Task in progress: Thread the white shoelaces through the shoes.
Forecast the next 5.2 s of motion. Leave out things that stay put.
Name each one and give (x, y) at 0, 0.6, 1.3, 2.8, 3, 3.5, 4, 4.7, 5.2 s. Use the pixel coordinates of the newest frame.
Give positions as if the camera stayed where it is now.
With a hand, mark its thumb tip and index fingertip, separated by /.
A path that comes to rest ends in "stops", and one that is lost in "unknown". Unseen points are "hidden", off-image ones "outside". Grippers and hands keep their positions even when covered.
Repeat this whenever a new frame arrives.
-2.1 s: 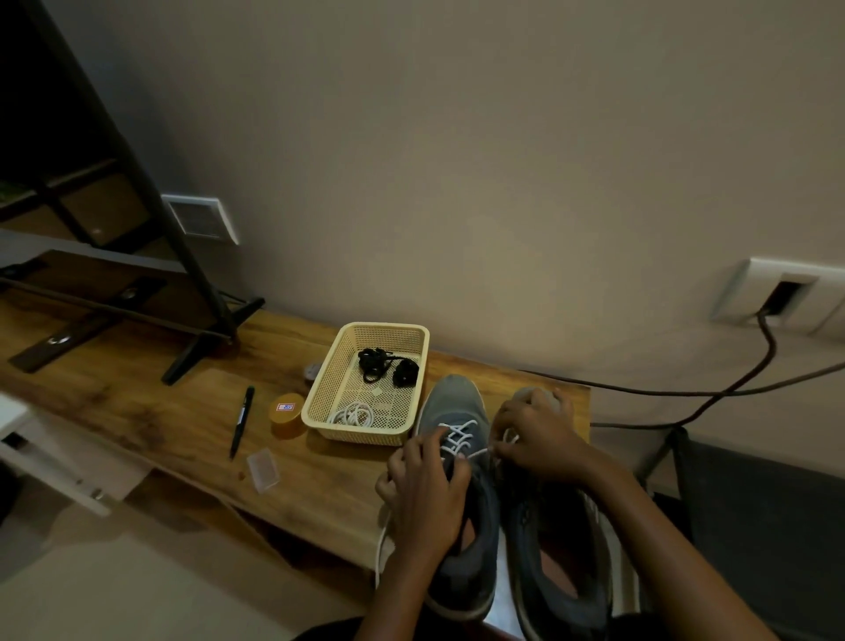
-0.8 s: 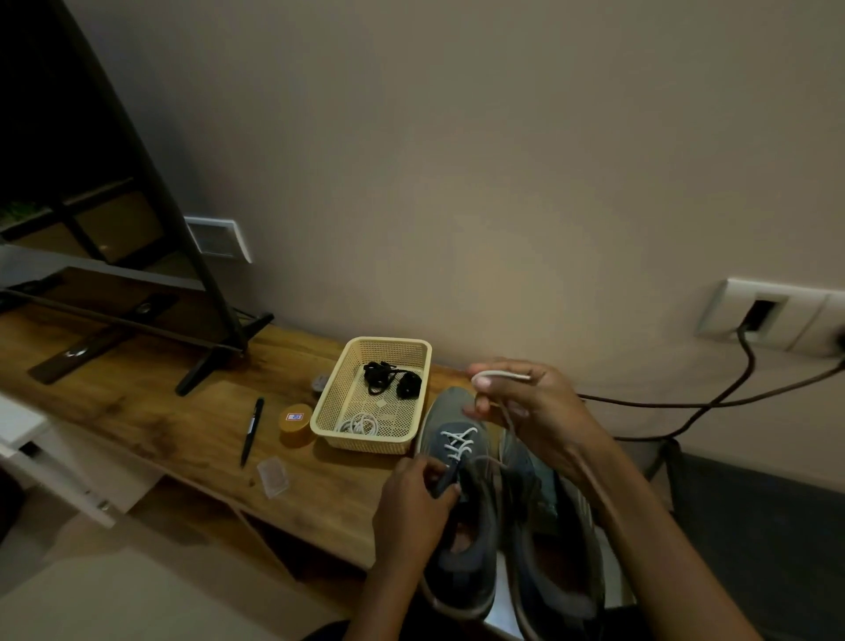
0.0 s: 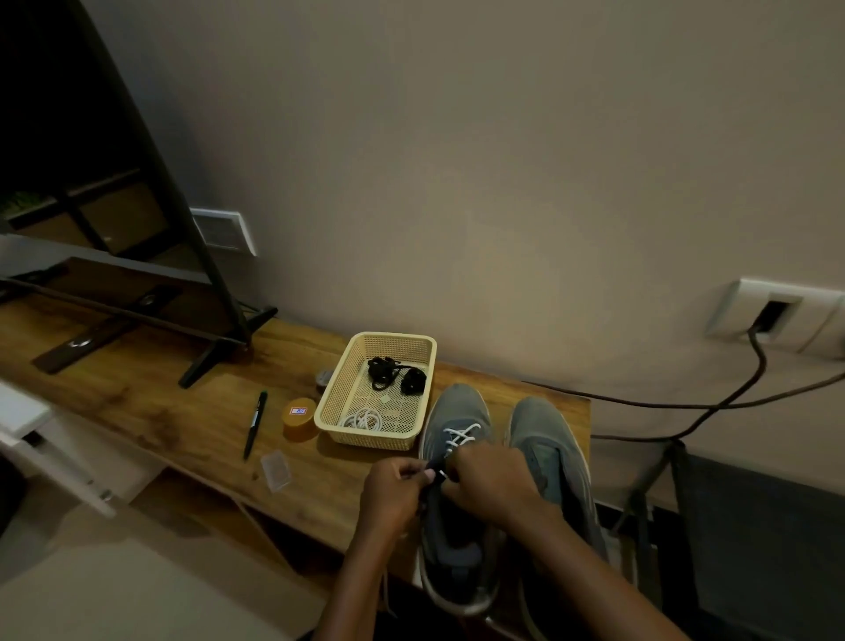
grey sneaker: (458, 513) (460, 511) (454, 515) (468, 493) stops
left hand: (428, 477)/(432, 472) (438, 467)/(440, 453) (441, 469)/(448, 451) (444, 458)/(453, 456) (449, 462)/(456, 460) (375, 425)/(390, 425) (432, 444)/(434, 452) (426, 441)/(426, 451) (441, 461)/(441, 460)
right hand: (444, 468)/(453, 470) (434, 459)/(446, 456) (448, 460)/(450, 457) (471, 423)/(475, 421) (474, 445)/(480, 427) (474, 467)/(486, 461) (469, 458)/(482, 456) (473, 461)/(487, 462) (467, 443)/(476, 442)

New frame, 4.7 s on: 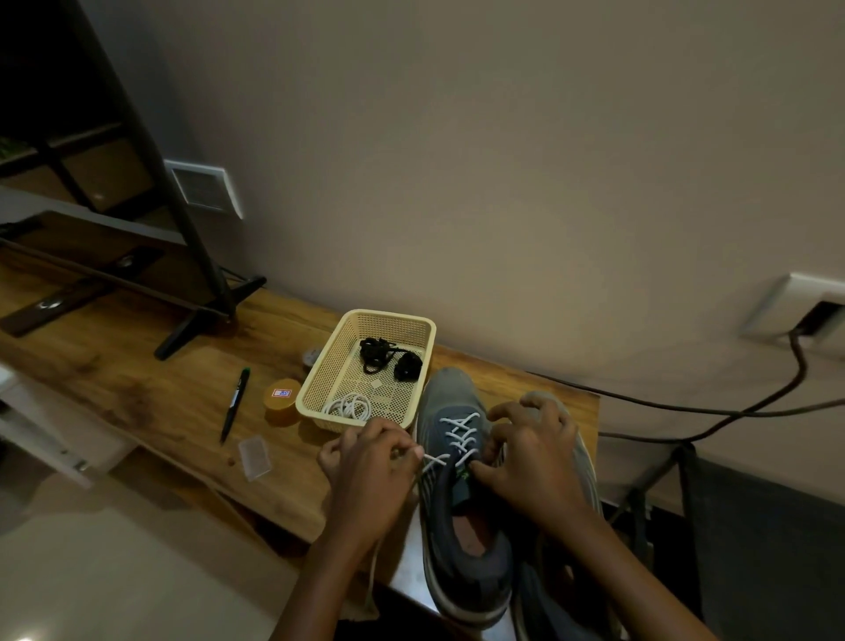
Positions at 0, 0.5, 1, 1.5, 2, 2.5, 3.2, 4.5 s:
grey sneaker: (462, 498) (465, 499) (464, 501) (465, 501) (480, 502) (482, 500) (483, 502) (471, 496)
white shoelace: (457, 439) (459, 437) (461, 460) (458, 451) (466, 436) stops
left hand: (421, 438)/(420, 448) (437, 460)/(436, 458) (351, 358)/(387, 364) (428, 415)/(425, 400) (476, 454)/(479, 452) (483, 480)/(484, 465) (479, 474)/(479, 464) (474, 474)/(472, 459)
right hand: (471, 462)/(489, 466) (466, 443)/(477, 442) (472, 463)/(481, 454) (482, 454)/(494, 471) (499, 458)/(504, 471) (497, 461)/(503, 470) (495, 451)/(496, 463) (495, 440)/(487, 442)

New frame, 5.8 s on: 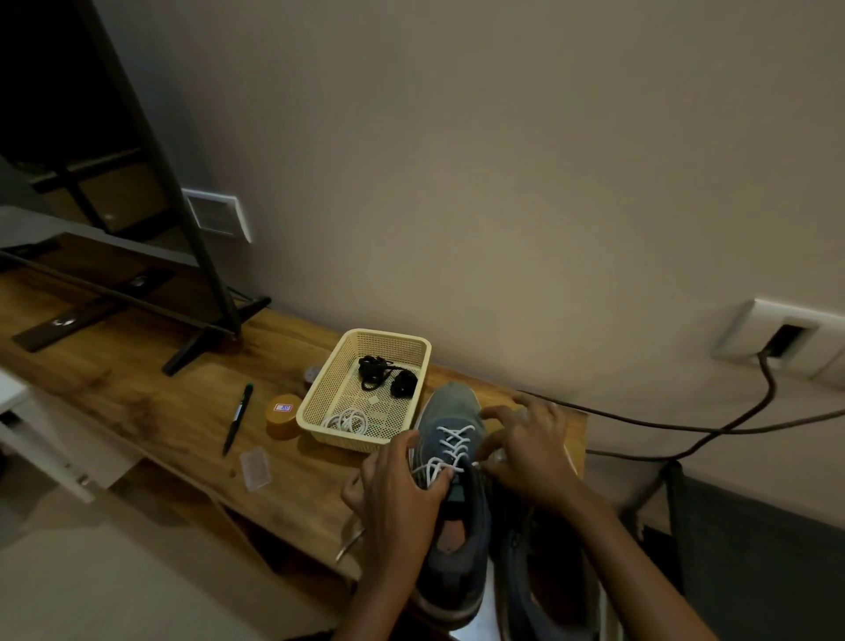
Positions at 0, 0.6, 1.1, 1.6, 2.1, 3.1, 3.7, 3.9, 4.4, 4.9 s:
left hand: (448, 459)/(419, 426) (452, 464)/(429, 435) (448, 461)/(436, 466) (454, 454)/(455, 454) (436, 446)/(441, 460) (436, 440)/(438, 447) (447, 431)/(448, 431) (442, 424)/(443, 429) (446, 470)/(429, 416) (445, 464)/(444, 426)
right hand: (470, 457)/(468, 451) (474, 452)/(464, 443) (504, 458)/(506, 459) (466, 443)/(459, 448) (468, 442)/(467, 452) (472, 437)/(472, 446) (465, 433)/(465, 442) (473, 431)/(472, 442) (455, 472)/(466, 458) (476, 496)/(473, 478)

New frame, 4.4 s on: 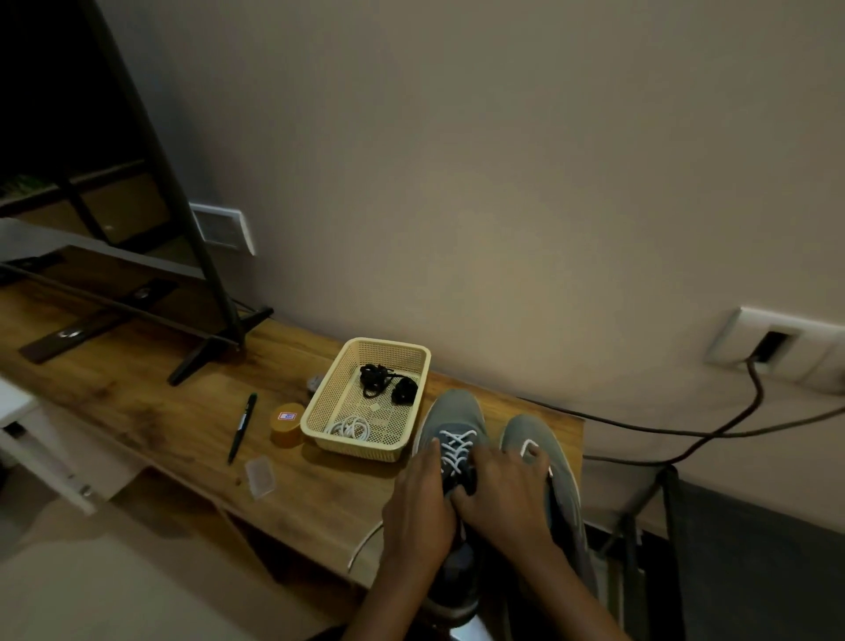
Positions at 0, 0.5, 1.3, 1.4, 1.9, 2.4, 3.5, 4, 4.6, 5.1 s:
white shoelace: (456, 449) (456, 449) (458, 449) (459, 451) (456, 462) (449, 460) (453, 468) (460, 452) stops
white shoelace: (350, 428) (350, 428) (350, 428) (350, 428) (350, 428) (350, 428) (350, 428) (350, 428) (334, 427) (489, 389)
left hand: (447, 475)/(431, 422) (446, 470)/(445, 432) (429, 461)/(403, 439) (404, 447)/(395, 434) (489, 533)/(484, 513) (403, 496)/(402, 476) (412, 476)/(417, 468) (370, 436)/(365, 418) (333, 420)/(336, 401) (408, 400)/(411, 374)
right hand: (457, 477)/(467, 464) (477, 500)/(474, 482) (495, 447)/(504, 438) (516, 440)/(508, 438) (489, 485)/(466, 466) (446, 500)/(443, 507) (487, 459)/(470, 461) (424, 422)/(411, 432) (353, 423)/(354, 422) (499, 399)/(502, 404)

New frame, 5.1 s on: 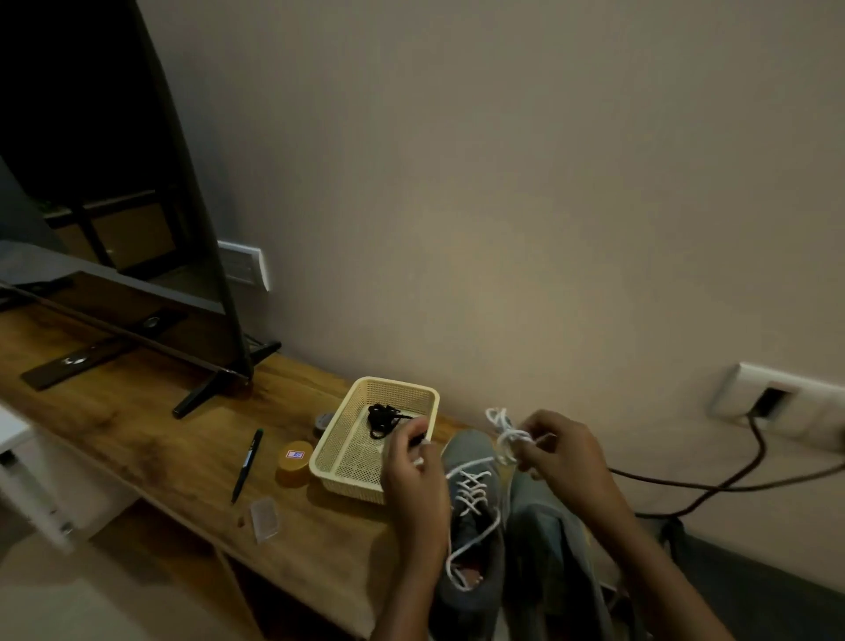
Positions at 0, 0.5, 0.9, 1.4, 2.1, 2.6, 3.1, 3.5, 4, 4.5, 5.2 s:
white shoelace: (506, 435) (581, 468) (580, 464) (550, 439) (548, 452) (593, 480) (601, 496) (595, 512) (566, 521) (569, 528) (567, 532)
left hand: (426, 443)/(429, 416) (542, 456)/(550, 432) (547, 453)/(550, 448) (470, 429)/(477, 428) (555, 454)/(554, 417) (502, 425)/(519, 429) (531, 438)/(551, 449) (576, 475)/(581, 469) (556, 520)/(559, 514) (550, 534)/(565, 516) (563, 518)/(557, 517)
right hand: (515, 445)/(519, 450) (583, 475)/(585, 477) (613, 462)/(598, 459) (680, 467)/(671, 467) (561, 447)/(555, 440) (610, 476)/(607, 479) (641, 492)/(634, 459) (575, 459)/(574, 460) (570, 519)/(569, 520) (574, 525)/(570, 524) (571, 529)/(570, 521)

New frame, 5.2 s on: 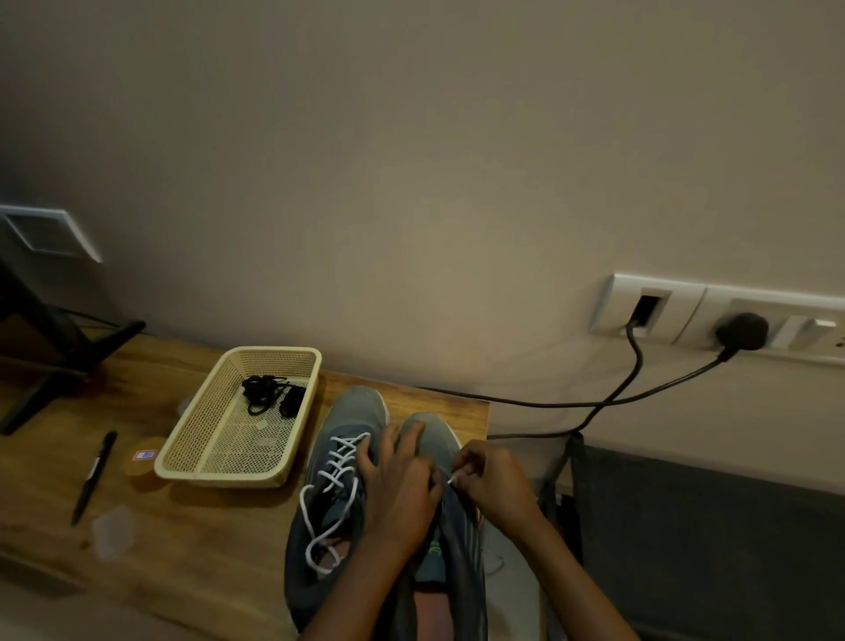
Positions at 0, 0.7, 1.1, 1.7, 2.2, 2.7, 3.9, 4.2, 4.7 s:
white shoelace: (453, 478) (449, 487) (445, 491) (438, 483) (432, 482) stops
left hand: (444, 467)/(442, 466) (434, 524)/(430, 510) (441, 528)/(431, 514) (417, 450)/(414, 453) (423, 451)/(425, 451) (410, 438)/(416, 430) (426, 467)/(423, 452) (416, 501)/(413, 496) (414, 462)/(412, 449)
right hand: (456, 474)/(451, 469) (451, 485)/(454, 476) (448, 480)/(446, 488) (449, 483)/(443, 481) (440, 473)/(446, 473) (425, 489)/(454, 493) (432, 476)/(450, 489) stops

